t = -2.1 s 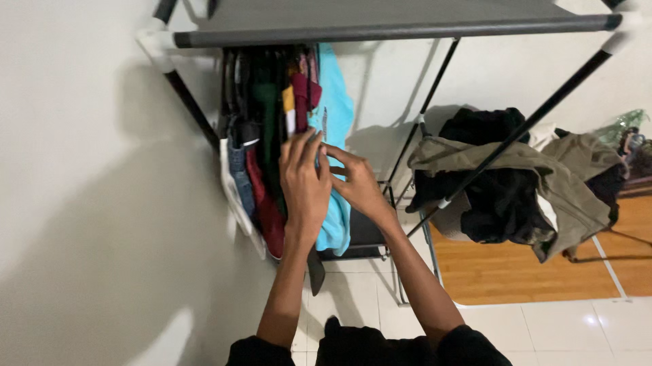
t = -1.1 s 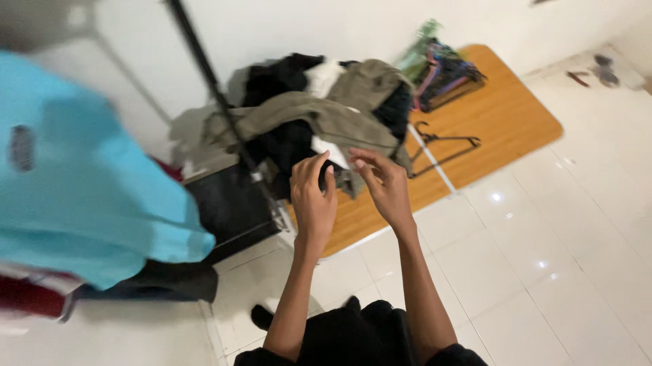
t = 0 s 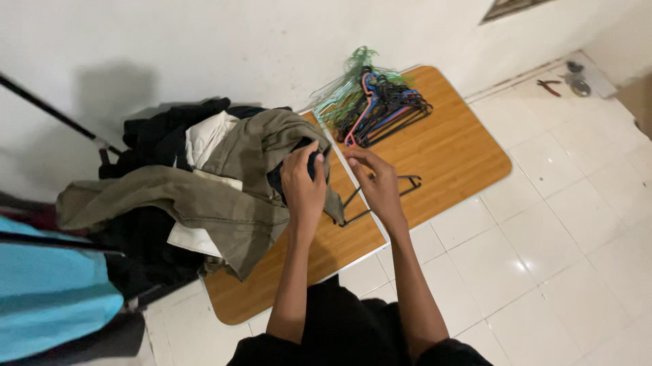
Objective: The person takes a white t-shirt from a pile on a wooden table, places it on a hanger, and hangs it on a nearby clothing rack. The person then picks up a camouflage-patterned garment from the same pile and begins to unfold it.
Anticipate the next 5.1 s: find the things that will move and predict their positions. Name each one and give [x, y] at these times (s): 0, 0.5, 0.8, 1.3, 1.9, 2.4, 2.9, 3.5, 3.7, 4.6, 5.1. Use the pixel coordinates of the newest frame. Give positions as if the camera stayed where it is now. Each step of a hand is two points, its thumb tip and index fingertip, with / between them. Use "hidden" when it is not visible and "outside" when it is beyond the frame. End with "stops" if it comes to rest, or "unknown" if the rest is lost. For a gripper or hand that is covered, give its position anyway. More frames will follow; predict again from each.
white t-shirt: [208, 137] [208, 137] [208, 137] [208, 137] [229, 132] [241, 127] [252, 118] [236, 127] [236, 126] [255, 123] [277, 103]
left hand: [318, 154]/[316, 144] [272, 144]/[264, 135] [260, 151]/[247, 140] [256, 137]/[238, 124] [261, 141]/[233, 122] [271, 144]/[235, 112] [269, 148]/[238, 123] [270, 149]/[258, 122] [283, 139]/[259, 125] [271, 138]/[255, 138] [268, 138]/[252, 135]
right hand: [352, 161]/[349, 155] [299, 135]/[296, 128] [274, 140]/[266, 121] [251, 115]/[239, 88] [258, 108]/[257, 105] [282, 97]/[281, 93] [304, 75]/[303, 73] [265, 112]/[265, 78] [256, 128]/[249, 95] [290, 102]/[294, 97] [321, 77]/[322, 73]

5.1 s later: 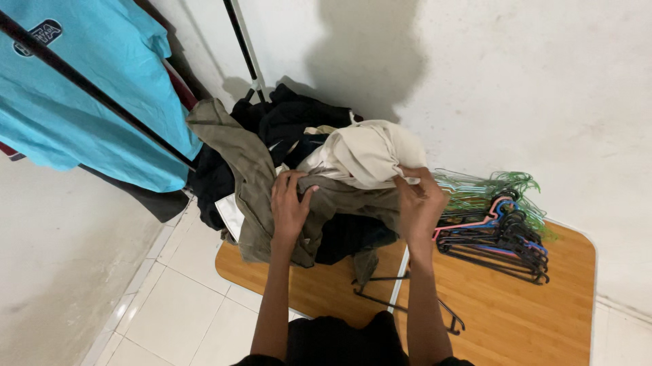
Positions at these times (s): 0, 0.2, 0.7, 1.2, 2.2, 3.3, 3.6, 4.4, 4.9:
white t-shirt: [369, 154] [377, 159] [416, 177] [512, 234] [538, 300] [531, 318] [513, 312] [523, 310] [531, 312]
left hand: [317, 186]/[306, 174] [318, 186]/[306, 174] [317, 187]/[306, 176] [395, 207]/[392, 192] [535, 275]/[535, 264] [515, 269]/[523, 261] [548, 284]/[551, 277] [541, 300]/[536, 283] [543, 279]/[533, 279]
right hand: [398, 177]/[401, 175] [408, 180]/[412, 179] [449, 209]/[456, 206] [551, 256]/[562, 254] [528, 295]/[568, 274] [605, 308]/[607, 303] [516, 308]/[531, 297] [563, 281]/[559, 285] [571, 284]/[570, 287]

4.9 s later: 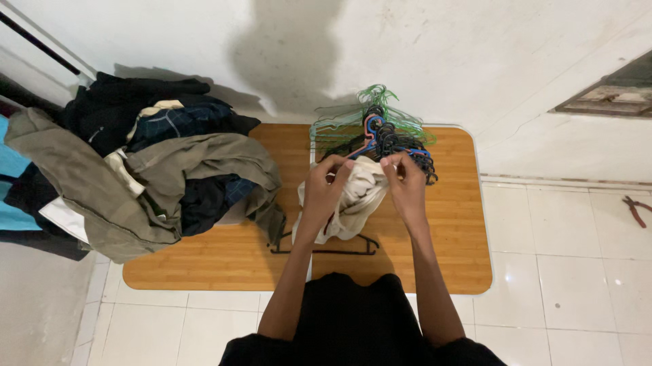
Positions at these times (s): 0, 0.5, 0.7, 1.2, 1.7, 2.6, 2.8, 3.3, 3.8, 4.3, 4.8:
white t-shirt: [354, 195] [347, 199] [344, 195] [356, 179] [354, 185] [375, 183] [370, 186] [352, 181] [366, 187] [367, 189] [347, 180]
left hand: [349, 164]/[350, 168] [350, 155]/[352, 159] [336, 148]/[336, 147] [365, 183]/[357, 167] [349, 155]/[344, 152] [366, 172]/[361, 169] [358, 160]/[353, 158] [328, 140]/[328, 144] [378, 188]/[367, 172] [362, 164]/[357, 161] [302, 132]/[301, 135]
right hand: [385, 160]/[387, 162] [357, 186]/[358, 180] [362, 179]/[365, 177] [374, 151]/[377, 153] [358, 177]/[360, 173] [391, 145]/[391, 147] [391, 151]/[391, 151] [384, 172]/[379, 169] [391, 153]/[389, 157] [376, 173]/[382, 156] [391, 161]/[389, 158]

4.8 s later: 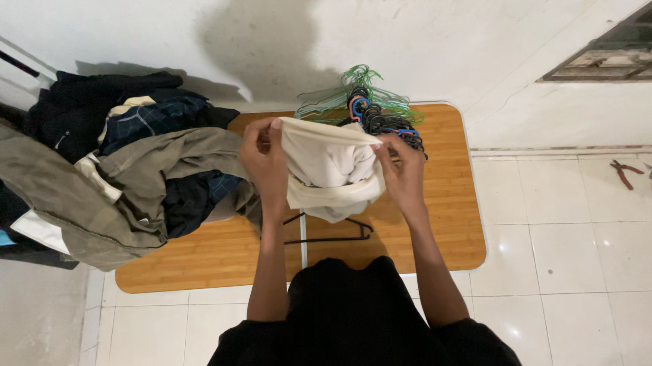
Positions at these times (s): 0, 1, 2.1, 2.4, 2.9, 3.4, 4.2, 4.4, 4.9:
white t-shirt: [331, 168] [343, 177] [353, 171] [350, 170] [327, 176] [335, 173] [350, 171] [342, 177] [333, 180]
left hand: [280, 121]/[280, 124] [349, 135]/[343, 138] [327, 155]/[321, 151] [319, 141]/[319, 144] [315, 135]/[317, 139] [307, 140]/[297, 138] [327, 151]/[324, 149] [320, 140]/[320, 143] [316, 137]/[316, 139]
right hand: [375, 145]/[373, 142] [358, 152]/[365, 148] [381, 119]/[377, 121] [401, 115]/[400, 123] [334, 168]/[346, 146] [356, 145]/[356, 146] [369, 123]/[372, 124] [357, 138]/[369, 145] [350, 157]/[354, 150]

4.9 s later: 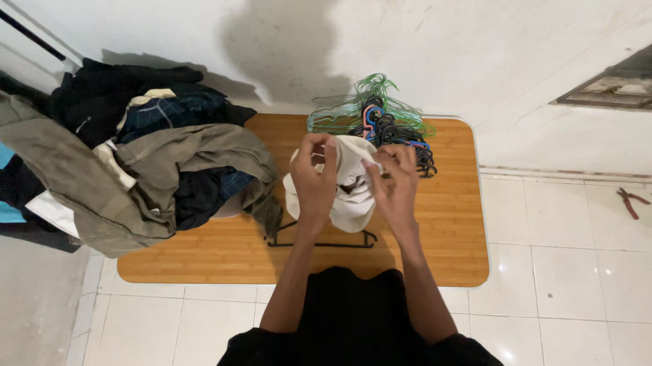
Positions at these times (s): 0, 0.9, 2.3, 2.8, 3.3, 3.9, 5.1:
white t-shirt: [346, 183] [359, 180] [358, 178] [349, 180] [356, 181] [359, 178] [358, 166]
left hand: [333, 139]/[332, 141] [356, 150]/[353, 151] [354, 161]/[352, 153] [350, 145]/[344, 144] [351, 156]/[344, 152] [342, 159]/[340, 153] [355, 171]/[351, 166]
right hand: [365, 161]/[369, 155] [391, 129]/[395, 136] [387, 145]/[388, 144] [351, 181]/[363, 170] [376, 148]/[378, 152] [388, 134]/[390, 141] [380, 142]/[379, 131]

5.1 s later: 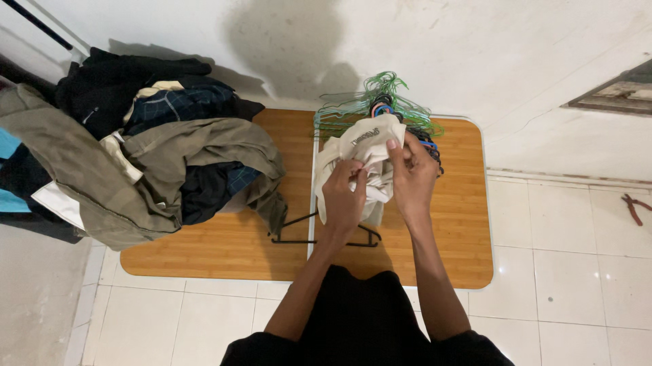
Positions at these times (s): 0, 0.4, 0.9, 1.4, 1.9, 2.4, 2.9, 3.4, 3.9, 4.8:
white t-shirt: [367, 165] [344, 162] [327, 166] [336, 169] [355, 187] [353, 170] [365, 188] [356, 189] [353, 180] [339, 170]
left hand: [364, 169]/[360, 165] [344, 141]/[339, 139] [298, 131]/[296, 130] [336, 142]/[333, 142] [357, 190]/[344, 172] [306, 197]/[308, 188] [377, 182]/[366, 168] [353, 139]/[352, 141] [338, 149]/[334, 136] [313, 132]/[313, 124]
right hand: [390, 142]/[390, 130] [351, 178]/[352, 167] [347, 182]/[348, 178] [344, 177]/[346, 172] [369, 152]/[367, 148] [430, 131]/[421, 138] [384, 145]/[379, 149] [370, 167]/[372, 162] [380, 160]/[381, 153] [362, 171]/[364, 169]

